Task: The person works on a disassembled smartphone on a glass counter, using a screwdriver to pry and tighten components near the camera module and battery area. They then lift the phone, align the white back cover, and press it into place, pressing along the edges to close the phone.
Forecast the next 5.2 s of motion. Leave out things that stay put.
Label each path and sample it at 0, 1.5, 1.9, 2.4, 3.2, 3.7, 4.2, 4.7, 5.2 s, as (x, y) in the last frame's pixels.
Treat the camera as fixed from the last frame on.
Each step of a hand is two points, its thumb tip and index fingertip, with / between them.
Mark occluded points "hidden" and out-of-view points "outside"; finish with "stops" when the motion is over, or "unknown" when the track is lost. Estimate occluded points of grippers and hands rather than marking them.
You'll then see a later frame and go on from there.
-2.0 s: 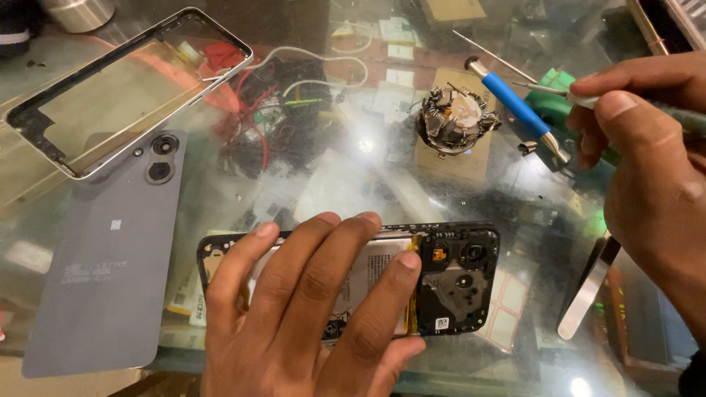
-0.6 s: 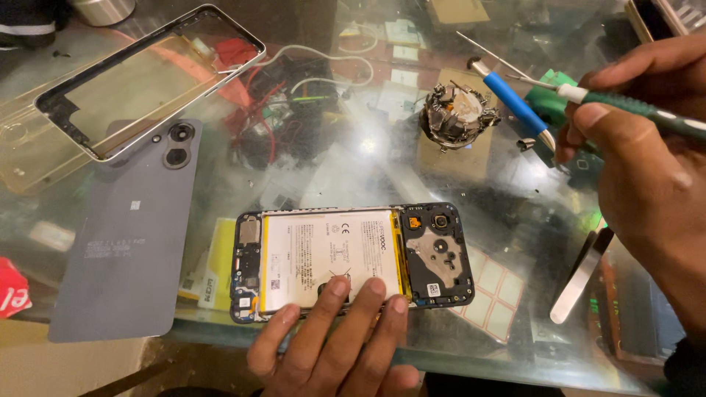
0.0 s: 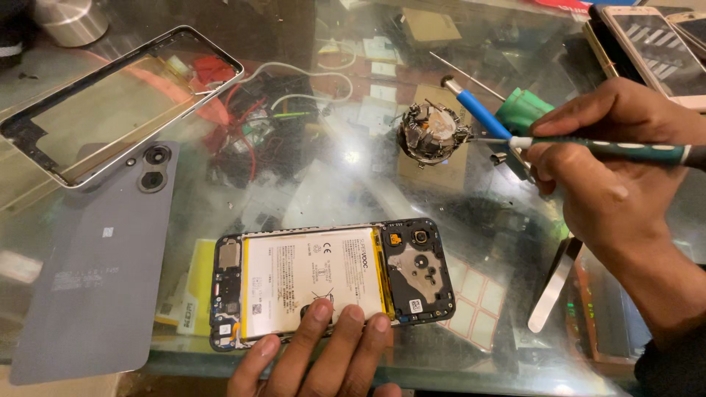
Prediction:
opened smartphone with exposed battery: (332, 282) (334, 283) (335, 284) (335, 284) (339, 268) (344, 269) stops
green precision screwdriver: (596, 149) (583, 141) (582, 153) (579, 152) (634, 256) (570, 319) (564, 314) (560, 317) (567, 287)
left hand: (389, 388)/(376, 316) (398, 389)/(382, 320) (397, 392)/(381, 320) (398, 392)/(381, 320) (400, 365)/(388, 300) (403, 364)/(396, 302) (402, 366)/(395, 303) (403, 366)/(399, 303) (400, 365)/(406, 302)
right hand: (547, 134)/(550, 136) (534, 124)/(543, 122) (526, 140)/(536, 136) (525, 146)/(535, 136) (626, 254)/(629, 241) (542, 319)/(545, 304) (532, 311)/(536, 301) (530, 317)/(538, 308) (558, 292)/(564, 277)

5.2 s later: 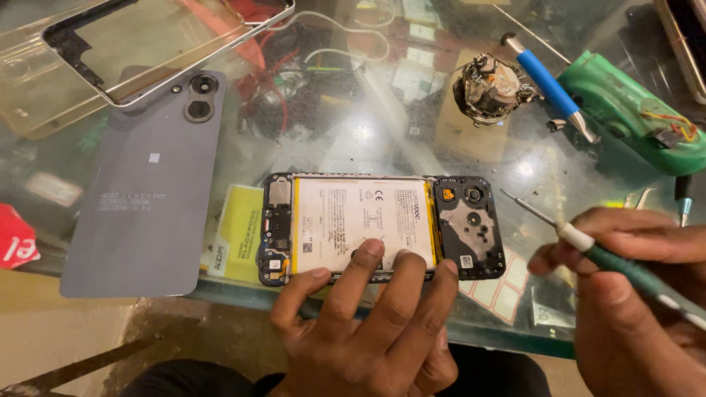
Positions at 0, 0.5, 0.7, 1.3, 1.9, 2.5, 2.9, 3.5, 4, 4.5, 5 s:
green precision screwdriver: (618, 265) (594, 228) (594, 227) (589, 237) (598, 249) (574, 227) (591, 250) (602, 243) (587, 229) (581, 256) (583, 236)
left hand: (431, 328)/(442, 268) (428, 325)/(438, 268) (432, 325)/(442, 268) (435, 324)/(441, 272) (433, 326)/(428, 266) (438, 328)/(435, 266) (437, 329)/(435, 264) (436, 324)/(433, 263) (434, 326)/(430, 265) (435, 329)/(432, 262) (434, 319)/(431, 257)
right hand: (608, 269)/(616, 255) (540, 233)/(524, 228) (546, 238)/(580, 198) (533, 249)/(546, 228) (511, 244)/(526, 227) (482, 281)/(586, 181) (502, 270)/(538, 228) (503, 260)/(503, 253) (488, 266)/(508, 206) (549, 263)/(513, 229) (595, 261)/(549, 240)

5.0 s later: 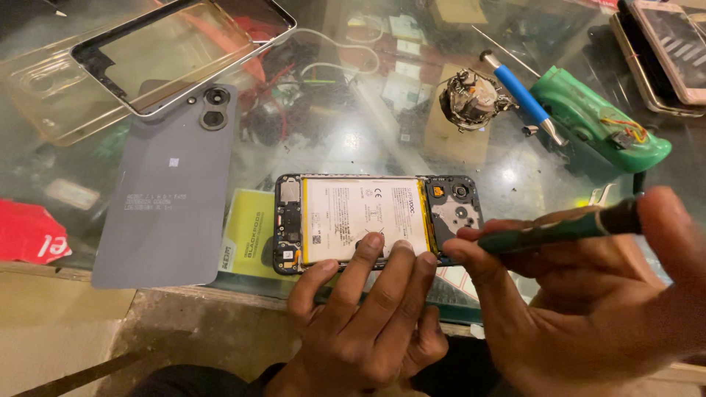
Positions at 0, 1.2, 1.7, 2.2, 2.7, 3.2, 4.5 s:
opened smartphone with exposed battery: (378, 222) (365, 231) (365, 231) (367, 232) (367, 230) (364, 225) (365, 213)
green precision screwdriver: (557, 229) (606, 112) (605, 109) (603, 105) (626, 109) (588, 278) (566, 226)
left hand: (428, 309)/(424, 252) (419, 323)/(409, 266) (419, 322)/(410, 264) (423, 323)/(412, 265) (421, 319)/(411, 263) (421, 295)/(410, 263) (444, 221)/(450, 204)
right hand: (567, 250)/(528, 235) (606, 105)/(592, 108) (603, 98)/(591, 99) (601, 97)/(590, 92) (647, 109)/(634, 108) (602, 285)/(591, 272) (577, 224)/(556, 225)

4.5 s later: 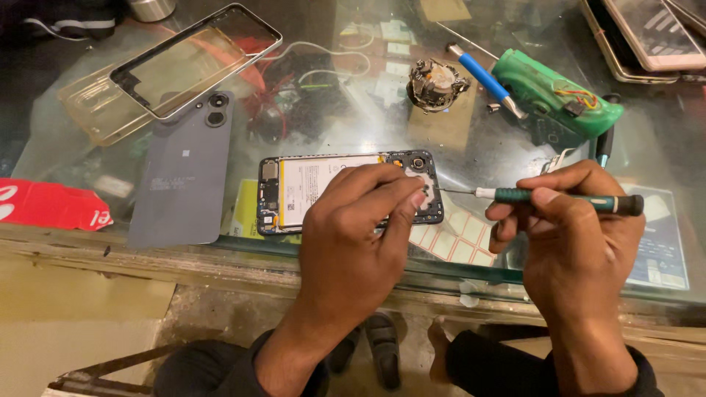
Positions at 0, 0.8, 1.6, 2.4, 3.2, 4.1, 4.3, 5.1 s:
green precision screwdriver: (543, 197) (525, 129) (507, 157) (503, 156) (509, 158) (520, 183) stops
left hand: (415, 193)/(419, 179) (382, 187)/(398, 165) (390, 178)/(372, 155) (391, 180)/(370, 161) (389, 185)/(373, 159) (407, 213)/(405, 211) (407, 211)/(405, 209) (410, 218)/(418, 203)
right hand: (552, 194)/(533, 197) (545, 133)/(526, 124) (528, 158)/(519, 153) (520, 145)/(513, 136) (527, 156)/(527, 144) (533, 187)/(515, 164) (542, 197)/(522, 174) (537, 198)/(518, 175)

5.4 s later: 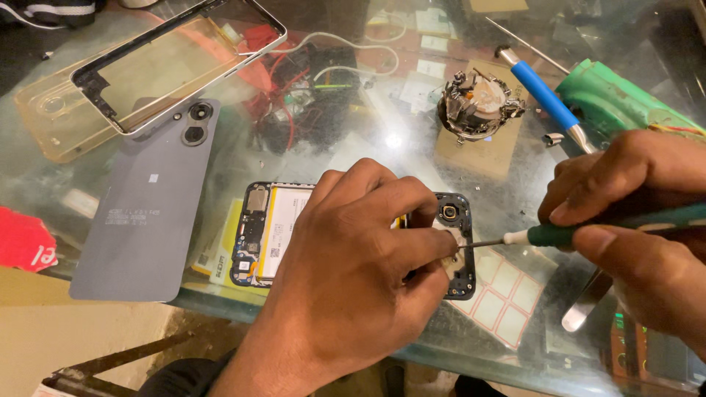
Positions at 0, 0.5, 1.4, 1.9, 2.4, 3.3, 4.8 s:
opened smartphone with exposed battery: (353, 240) (352, 240) (353, 232) (353, 231) (356, 228) (358, 226) (372, 244)
green precision screwdriver: (579, 232) (587, 190) (528, 201) (533, 182) (537, 184) (545, 194) (593, 252)
left hand: (437, 270)/(446, 256) (442, 271)/(451, 249) (428, 258)/(429, 247) (431, 244)/(430, 239) (432, 242)/(431, 236) (425, 243)/(428, 238) (416, 331)/(424, 268)
right hand: (593, 242)/(574, 218) (510, 221)/(520, 195) (501, 237)/(535, 136) (488, 235)/(590, 117) (483, 221)/(627, 117) (480, 220)/(656, 147) (508, 220)/(504, 219)

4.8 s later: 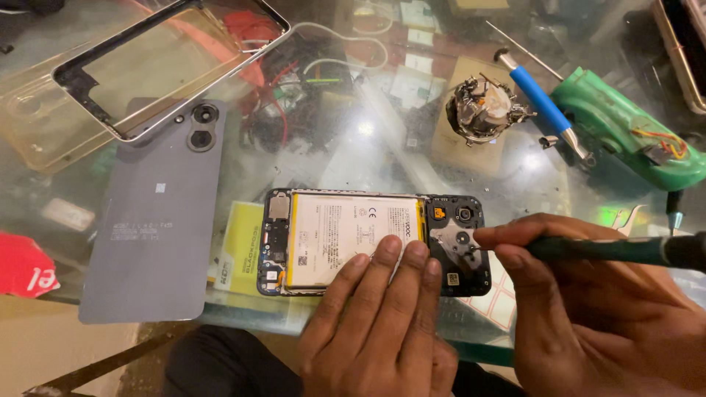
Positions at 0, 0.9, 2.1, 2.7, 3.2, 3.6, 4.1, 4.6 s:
opened smartphone with exposed battery: (373, 241) (379, 229) (432, 272) (430, 290) (433, 293) (439, 301) (440, 293) (436, 291)
green precision screwdriver: (590, 249) (537, 250) hidden (473, 172) stops
left hand: (420, 323)/(424, 263) (439, 279)/(421, 163) (428, 272)/(425, 223) (407, 241)/(418, 209) (399, 233)/(421, 199) (389, 234)/(428, 205) (382, 227)/(429, 195) (396, 240)/(426, 197)
right hand: (507, 218)/(502, 216) (543, 295)/(547, 296) (468, 267)/(454, 220) (472, 247)/(445, 218) (488, 247)/(448, 211) (498, 247)/(455, 205) (506, 250)/(470, 189) (504, 249)/(471, 197)

